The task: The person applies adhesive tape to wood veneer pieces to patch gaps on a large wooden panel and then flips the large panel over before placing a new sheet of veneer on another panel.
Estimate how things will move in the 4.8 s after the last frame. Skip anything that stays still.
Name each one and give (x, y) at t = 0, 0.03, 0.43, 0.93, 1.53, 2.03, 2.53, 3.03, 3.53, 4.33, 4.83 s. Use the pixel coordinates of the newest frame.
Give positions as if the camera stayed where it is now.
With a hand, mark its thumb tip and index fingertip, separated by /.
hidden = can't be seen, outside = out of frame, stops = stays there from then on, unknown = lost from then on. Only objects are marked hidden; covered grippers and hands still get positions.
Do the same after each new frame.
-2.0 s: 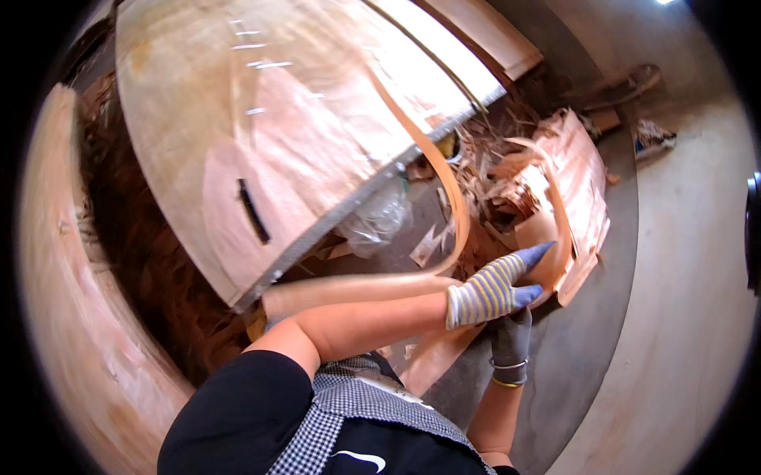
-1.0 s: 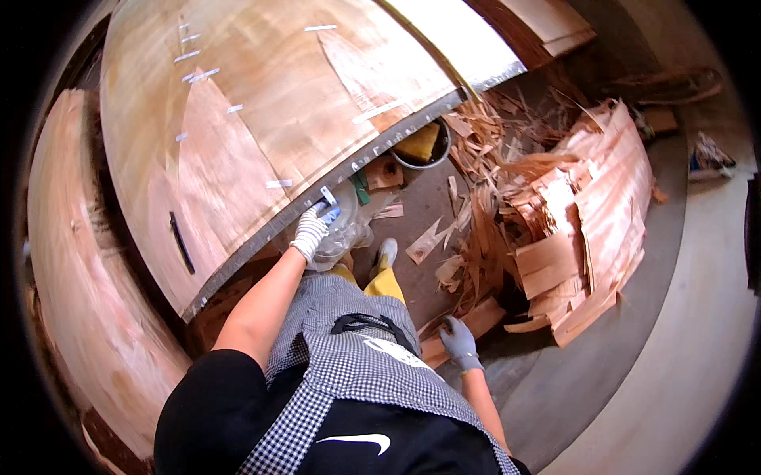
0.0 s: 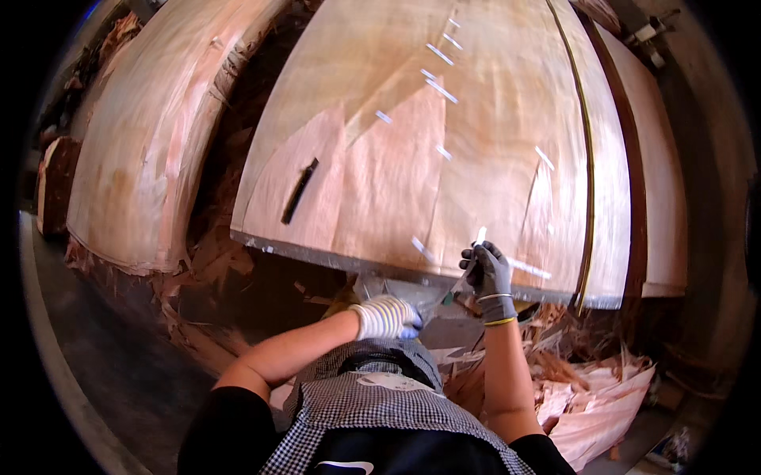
short white tape strip: (480, 237) (480, 226) (354, 125) (356, 117) (350, 112) stops
long white tape strip: hidden hidden hidden hidden hidden hidden (440, 371) (450, 364) (497, 314) (519, 363) (493, 326)
left hand: (417, 319)/(417, 311) (410, 298)/(411, 290) (336, 129)/(321, 103) (342, 131)/(343, 112) (363, 124)/(366, 115) (390, 316)/(393, 309) (423, 380)/(427, 370) (457, 361)/(455, 358) (495, 313)/(498, 305) (506, 368)/(523, 348) (456, 301)/(448, 288)
right hand: (477, 246)/(475, 244) (476, 236)/(474, 233) (364, 106)/(366, 113) (383, 133)/(400, 126) (455, 266)/(452, 261) (456, 366)/(456, 359) (481, 369)/(481, 365) (464, 366)/(463, 365) (515, 316)/(512, 318) (515, 377)/(519, 375) (543, 282)/(536, 280)

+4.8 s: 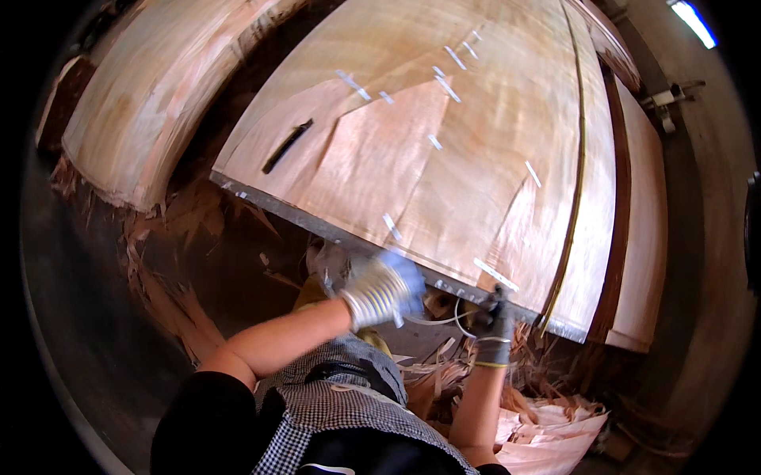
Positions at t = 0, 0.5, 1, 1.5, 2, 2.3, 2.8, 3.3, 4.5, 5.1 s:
black utility knife: (287, 146) (287, 146) (287, 146) (287, 146) (287, 146) (287, 146) (287, 146) (287, 146) (388, 244) hidden
long white tape strip: (446, 319) (362, 214) (351, 187) (312, 174) (273, 208) (270, 182) (255, 174) (264, 177) stops
left hand: (412, 285)/(407, 270) (332, 196)/(315, 162) (327, 179)/(329, 155) (276, 131)/(278, 115) (241, 185)/(240, 168) (236, 176)/(233, 165) (329, 224)/(331, 202) (336, 133)/(337, 115) (249, 143)/(234, 127) (335, 224)/(335, 200)
right hand: (504, 288)/(498, 286) (344, 163)/(346, 172) (356, 145)/(360, 150) (302, 127)/(308, 129) (267, 173)/(275, 173) (340, 210)/(353, 214) (375, 178)/(376, 182) (385, 149)/(403, 154) (394, 223)/(389, 221) (538, 328)/(551, 316)

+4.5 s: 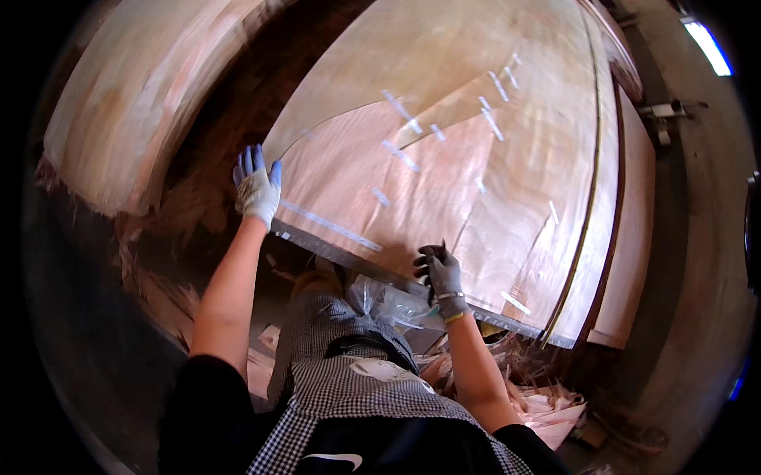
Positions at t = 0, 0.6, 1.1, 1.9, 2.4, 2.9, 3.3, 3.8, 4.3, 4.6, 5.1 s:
black utility knife: (433, 280) hidden hidden hidden hidden hidden hidden hidden (421, 380) (498, 392) (581, 391)
long bamboo stick: (596, 160) (596, 160) (596, 261) (259, 242) (158, 211) (180, 182) (231, 177) (412, 335) (449, 310) (517, 316) (600, 359)
large veneer sheet with taped patches: (482, 107) (482, 107) (482, 107) (482, 107) (505, 98) (502, 107) (511, 122) (519, 134) (547, 152) (594, 210) (638, 251)
left hand: (280, 166)/(261, 145) (381, 259)/(380, 235) (401, 174)/(392, 145) (206, 154)/(205, 136) (260, 183)/(262, 179) (266, 171)/(258, 168) (371, 189)/(363, 185) (241, 111)/(258, 110) (278, 168)/(279, 170) (379, 197)/(375, 194) (543, 277)/(538, 277)
right hand: (435, 257)/(429, 253) (538, 336)/(549, 326) (481, 376)/(478, 372) (370, 387)/(377, 376) (345, 392)/(351, 384) (344, 386)/(348, 376) (347, 383)/(351, 375) (378, 393)/(381, 393) (423, 348)/(417, 353) (507, 363)/(500, 365) (584, 370)/(580, 368)

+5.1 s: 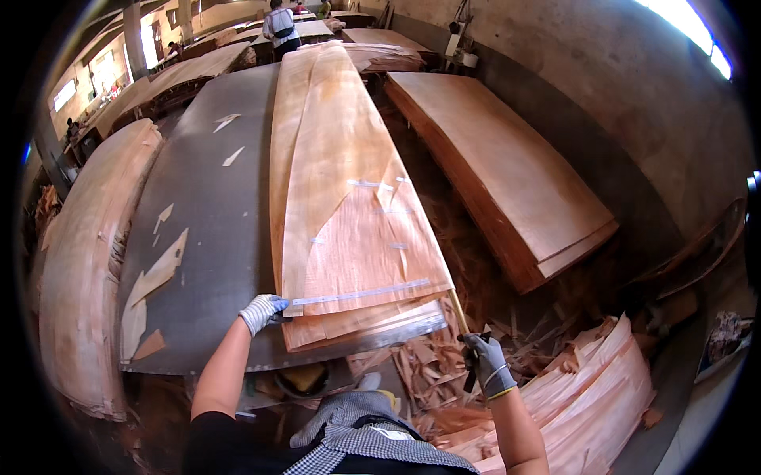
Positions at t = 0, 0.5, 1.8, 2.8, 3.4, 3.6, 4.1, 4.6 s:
black utility knife: (474, 368) (587, 273) hidden hidden hidden hidden hidden hidden
long bamboo stick: (457, 309) (578, 269) hidden hidden hidden hidden hidden hidden
large veneer sheet with taped patches: (345, 178) (450, 168) (526, 171) (525, 178) (517, 182) (519, 196) (523, 218) (528, 213)
left hand: (288, 303)/(289, 306) (449, 280)/(446, 284) (554, 250)/(556, 264) (520, 272)/(514, 273) (519, 264)/(513, 270) (527, 262)/(522, 272) (530, 270)/(526, 275) (532, 267)/(530, 275)
right hand: (468, 336)/(462, 340) (577, 268)/(577, 270) (618, 203)/(618, 204) (601, 229)/(602, 230) (596, 220)/(597, 221) (595, 226)/(594, 224) (600, 234)/(598, 232) (603, 244)/(603, 238)

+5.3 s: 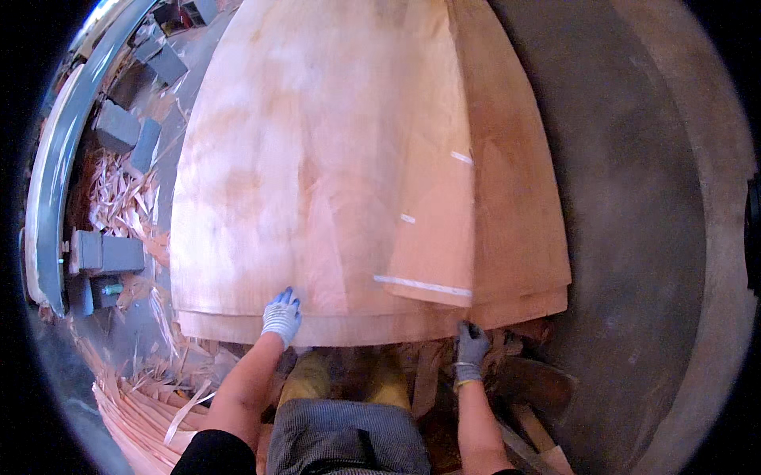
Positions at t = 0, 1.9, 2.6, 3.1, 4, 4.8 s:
large veneer sheet with taped patches: (333, 148) outside outside outside hidden hidden
left hand: (298, 314)/(296, 301) (92, 359)/(97, 356) (62, 369)/(64, 367) unknown
right hand: (462, 324)/(463, 322) (82, 291)/(80, 289) (59, 261)/(57, 252) (51, 234)/(51, 224) unknown

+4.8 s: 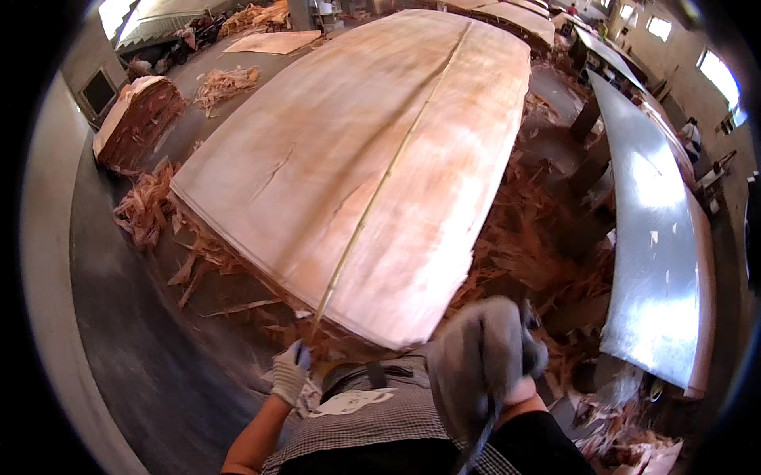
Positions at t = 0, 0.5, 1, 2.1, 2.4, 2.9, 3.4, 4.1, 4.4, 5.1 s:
black utility knife: (505, 386) (425, 330) hidden hidden hidden hidden hidden (245, 272) (294, 314) (448, 463)
long bamboo stick: (384, 178) (353, 187) (356, 173) (356, 173) (356, 173) (369, 166) (324, 252) (327, 208) (327, 335) (456, 463)
large plain veneer sheet: (375, 154) (375, 154) (353, 179) (275, 157) (217, 152) (275, 143) (242, 151) (138, 140) (157, 146) (278, 289)
left hand: (305, 352)/(303, 345) (287, 292)/(289, 292) (305, 296)/(309, 276) (312, 230)/(315, 235) (352, 259)/(358, 269) (305, 231)/(313, 229) (216, 196)/(220, 192) (196, 212)/(218, 224) (204, 209)/(214, 208) (290, 320)/(301, 318)
right hand: (580, 353)/(527, 409) (420, 326)/(420, 325) (404, 342)/(408, 340) (319, 307)/(327, 302) (344, 285)/(357, 284) (284, 318)/(285, 313) (259, 295)/(263, 286) (261, 233)/(260, 246) (311, 278)/(309, 289) (477, 436)/(474, 438)

